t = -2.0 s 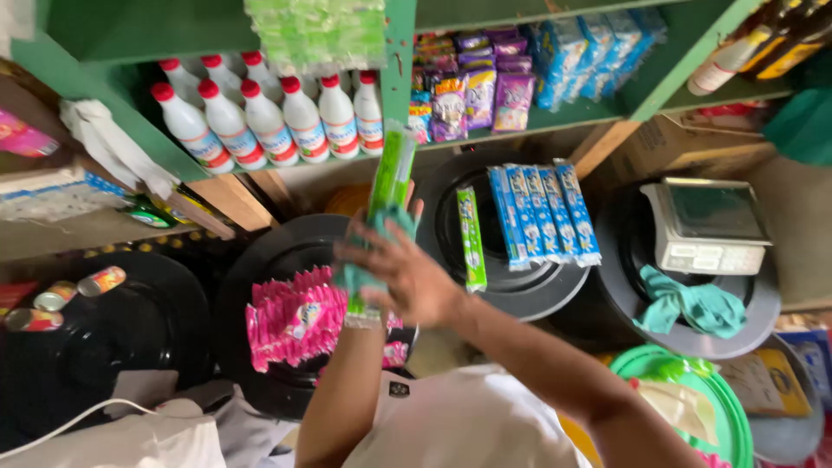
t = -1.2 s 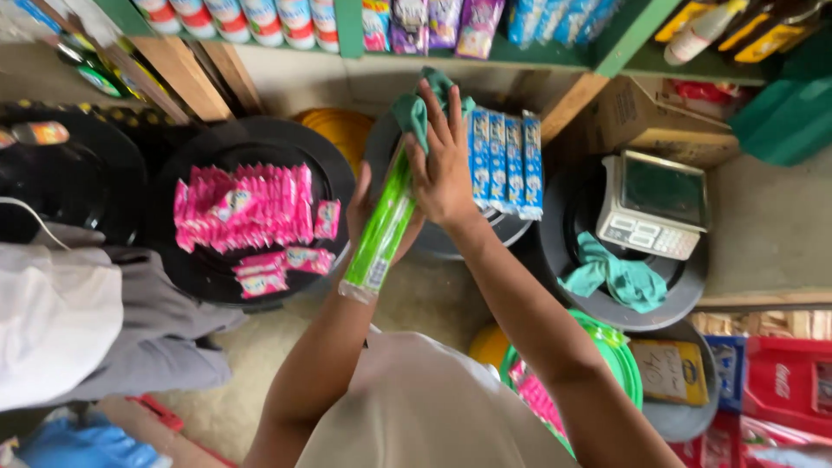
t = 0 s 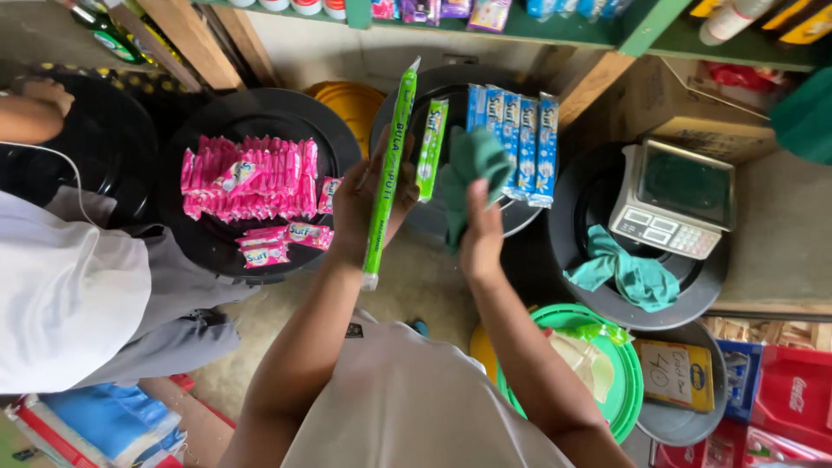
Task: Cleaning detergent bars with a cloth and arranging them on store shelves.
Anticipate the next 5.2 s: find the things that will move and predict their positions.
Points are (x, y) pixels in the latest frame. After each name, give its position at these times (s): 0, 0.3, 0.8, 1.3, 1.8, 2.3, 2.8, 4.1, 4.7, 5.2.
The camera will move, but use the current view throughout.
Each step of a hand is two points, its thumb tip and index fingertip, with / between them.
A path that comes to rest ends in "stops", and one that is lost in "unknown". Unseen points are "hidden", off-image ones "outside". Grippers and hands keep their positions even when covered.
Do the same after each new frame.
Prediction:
green Surf detergent bar: (390, 175) (344, 115) (332, 74) (359, 105) (396, 135) (325, 57) outside outside outside outside
teal cleaning cloth: (472, 175) (330, 215) (315, 84) (444, 110) (499, 133) stops
left hand: (360, 158)/(392, 128) (315, 111)/(347, 91) (296, 93)/(321, 74) (348, 79)/(379, 77) (391, 113)/(405, 109) (315, 46)/(299, 23) outside outside outside outside
right hand: (484, 184)/(465, 162) (326, 257)/(270, 223) (282, 113)/(264, 59) (455, 75)/(456, 92) (445, 134)/(447, 140) (359, 112)/(350, 125) (301, 35)/(303, 36) outside outside (360, 48)/(369, 61)

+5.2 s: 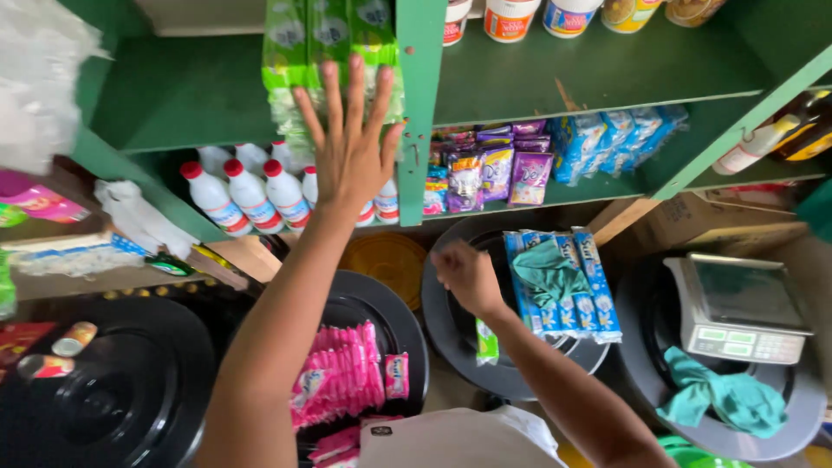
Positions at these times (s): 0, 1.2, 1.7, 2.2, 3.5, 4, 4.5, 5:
green Surf detergent bar: (485, 331) (505, 287) (515, 295) (482, 293) (476, 261) (472, 276) (487, 318) (467, 294)
teal cleaning cloth: (549, 273) (549, 273) (553, 274) (529, 281) (435, 327) (449, 277) (508, 244) (517, 263)
left hand: (399, 122)/(384, 69) (518, 322)/(482, 291) (468, 334)/(508, 282) (456, 288)/(473, 263) (441, 244)/(466, 218) (423, 253)/(462, 233) (475, 307)/(475, 261) (450, 285)/(452, 250)
right hand: (434, 259)/(442, 266) (563, 284)/(565, 268) (554, 283)/(557, 273) (550, 257)/(520, 259) (440, 345)/(420, 334) (455, 299)/(452, 287) (504, 217)/(490, 214) (526, 231)/(500, 228)

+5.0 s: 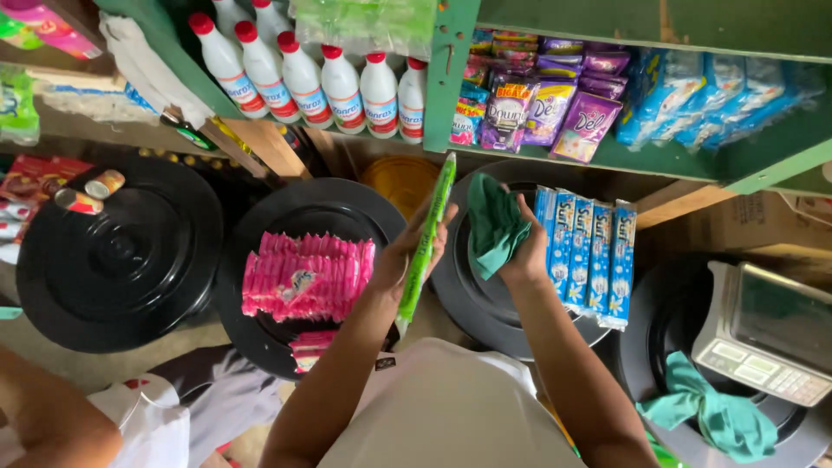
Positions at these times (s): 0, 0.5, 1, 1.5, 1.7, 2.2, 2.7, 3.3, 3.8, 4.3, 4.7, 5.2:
green Surf detergent bar: (426, 241) (418, 242) (405, 233) (383, 220) (386, 249) (378, 260) (326, 215) (343, 2) outside outside outside outside
teal cleaning cloth: (494, 224) (463, 162) (410, 192) (377, 288) (471, 255) (493, 262) stops
left hand: (422, 230)/(439, 196) (409, 205)/(446, 194) (379, 209)/(401, 207) (360, 207)/(386, 193) (372, 223)/(387, 214) (367, 243)/(382, 227) (322, 240)/(298, 175) outside outside outside outside outside
right hand: (522, 196)/(496, 185) (478, 160)/(480, 130) (407, 211)/(402, 196) (408, 316)/(382, 310) (447, 273)/(437, 257) (383, 293)/(376, 312) (360, 316)/(357, 319) (296, 124)/(285, 140) (350, 27)/(336, 50) outside outside (397, 141)/(406, 171)

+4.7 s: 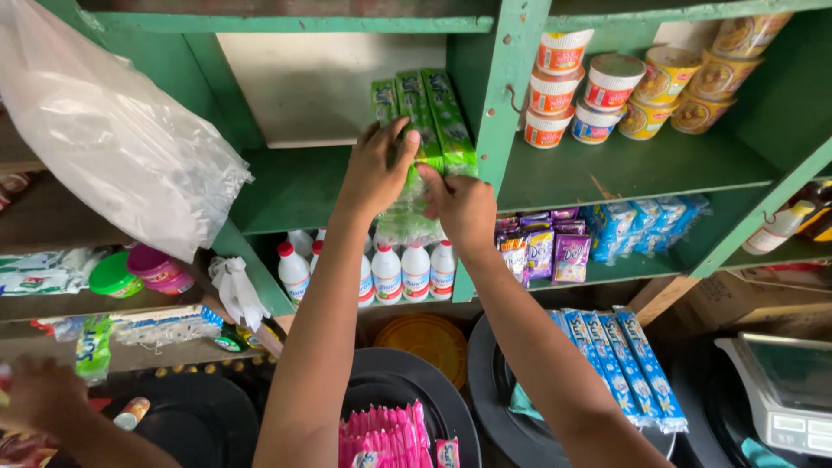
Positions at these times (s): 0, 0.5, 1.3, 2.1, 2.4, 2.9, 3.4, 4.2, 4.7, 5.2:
blue Surf detergent bar: (563, 338) (563, 338) (563, 338) (563, 338) (563, 338) (563, 338) (585, 359) (535, 359) (494, 366) (500, 366)
left hand: (415, 135)/(406, 120) (466, 192)/(474, 155) (468, 221)/(477, 182) (493, 415)/(486, 371) (532, 424)/(521, 394) outside outside (492, 375)/(496, 367) (455, 380)/(465, 360) (465, 374)/(488, 359)
right hand: (420, 172)/(429, 199) (449, 301)/(459, 323) (508, 432)/(515, 452) (534, 438)/(543, 458) (568, 435)/(570, 430) (576, 428)/(597, 411) (573, 428)/(597, 406) (536, 448)/(516, 444) (541, 422)/(528, 404) (521, 397)/(512, 381)

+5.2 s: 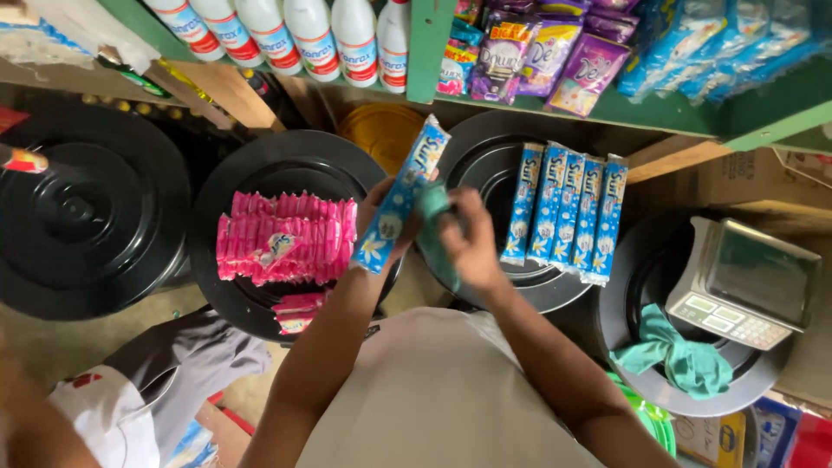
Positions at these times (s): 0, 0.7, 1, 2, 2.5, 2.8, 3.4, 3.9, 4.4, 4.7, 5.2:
blue Surf detergent bar: (402, 195) (433, 185) (418, 222) (422, 190) (454, 207) (434, 194) (447, 155) (432, 169) (420, 214) (430, 189) (386, 202)
teal cleaning cloth: (437, 231) (421, 222) (455, 158) (421, 230) (529, 160) (523, 179) (410, 225) (410, 199) (495, 147) (491, 208) (491, 208)
left hand: (390, 181)/(426, 170) (406, 186)/(433, 174) (404, 177)/(441, 166) (404, 170)/(453, 165) (443, 191)/(477, 165) (425, 176)/(446, 141) (420, 148)/(450, 121) (389, 177)/(409, 152) (417, 223)/(432, 160) (433, 221)/(410, 154) (336, 150)/(342, 134)
right hand: (443, 222)/(440, 203) (397, 235)/(389, 226) (458, 159)/(450, 142) (380, 247)/(370, 236) (547, 142)/(518, 122) (560, 157)/(530, 131) (379, 236)/(364, 220) (383, 233)/(365, 201) (507, 125)/(511, 116) (472, 200)/(429, 204) (413, 280)/(402, 275)

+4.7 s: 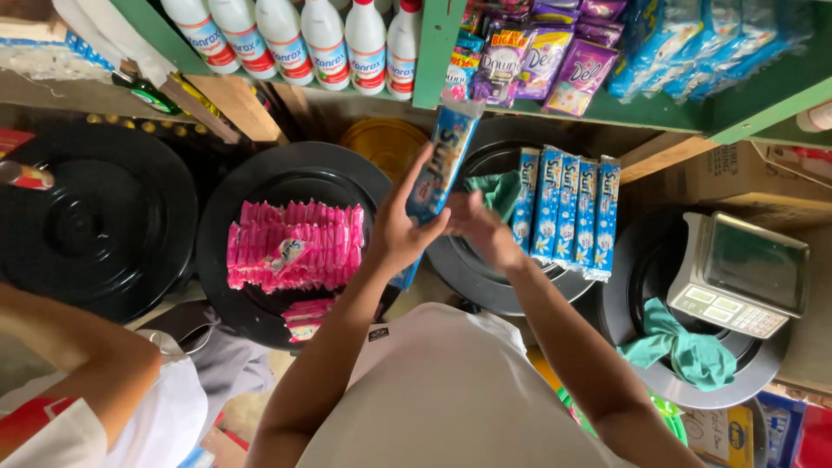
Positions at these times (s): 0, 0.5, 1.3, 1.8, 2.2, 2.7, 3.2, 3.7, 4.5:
blue Surf detergent bar: (434, 189) (391, 204) (367, 206) (388, 226) (385, 233) outside outside outside outside
left hand: (446, 210)/(424, 147) (347, 151)/(350, 137) (324, 147)/(323, 125) (360, 199)/(370, 195) (340, 183)/(346, 170) outside outside outside outside
right hand: (479, 194)/(436, 201) (427, 271)/(414, 268) (406, 280)/(394, 267) (407, 251)/(405, 263) (434, 315)/(429, 303) (327, 161)/(322, 167) outside outside (359, 97)/(356, 109)

